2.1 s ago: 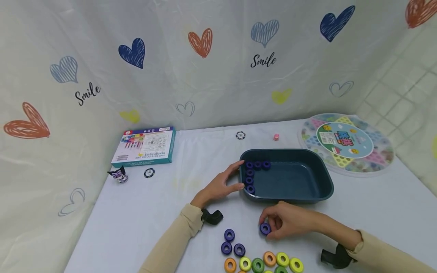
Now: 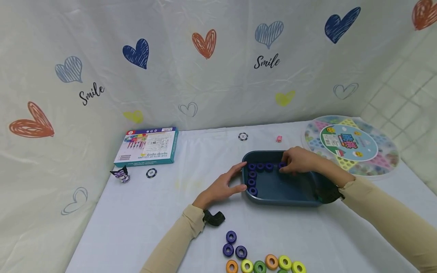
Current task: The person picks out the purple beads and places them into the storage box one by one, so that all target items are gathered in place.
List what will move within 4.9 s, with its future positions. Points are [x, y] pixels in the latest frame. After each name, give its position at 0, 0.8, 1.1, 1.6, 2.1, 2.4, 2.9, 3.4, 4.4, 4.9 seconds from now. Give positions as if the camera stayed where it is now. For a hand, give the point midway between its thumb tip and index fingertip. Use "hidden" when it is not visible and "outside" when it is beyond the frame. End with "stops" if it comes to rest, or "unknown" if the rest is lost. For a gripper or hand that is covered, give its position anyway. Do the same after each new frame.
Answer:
purple ring bead: [241, 253] [241, 253] [241, 253] [241, 253] [241, 253] [240, 251] [248, 242] [258, 234] [262, 215] [267, 184]
right hand: [288, 168] [286, 168] [287, 167] [268, 184] [247, 242] [244, 256] [252, 247] [263, 240] [268, 220] [273, 188]

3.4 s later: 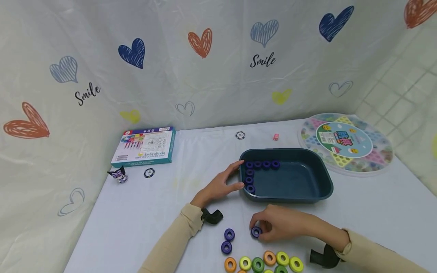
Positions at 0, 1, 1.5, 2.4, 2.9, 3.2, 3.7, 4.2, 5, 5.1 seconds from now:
purple ring bead: [256, 231] [260, 212] [264, 181] [263, 166] [260, 173] stops
right hand: [261, 237] [265, 217] [270, 185] [268, 169] [266, 175] [267, 175] [267, 172] [254, 193] [235, 238] [236, 239]

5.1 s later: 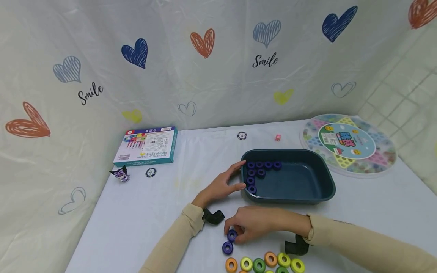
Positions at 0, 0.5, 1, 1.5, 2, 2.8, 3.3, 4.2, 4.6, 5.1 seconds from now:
purple ring bead: [232, 235] [244, 237] [249, 237] [256, 220] [266, 183] [276, 159] [274, 170] [269, 172] stops
right hand: [237, 240] [249, 242] [255, 241] [262, 224] [271, 188] [281, 162] [279, 172] [280, 170] [266, 188] [240, 233]

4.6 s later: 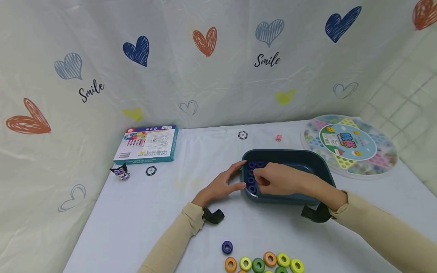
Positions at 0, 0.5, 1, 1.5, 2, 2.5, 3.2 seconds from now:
purple ring bead: [227, 247] [227, 247] [229, 247] [235, 240] [249, 234] [250, 232] [271, 188]
right hand: [267, 189] [240, 232] [233, 253] [241, 244] [254, 239] [256, 237] [275, 191]

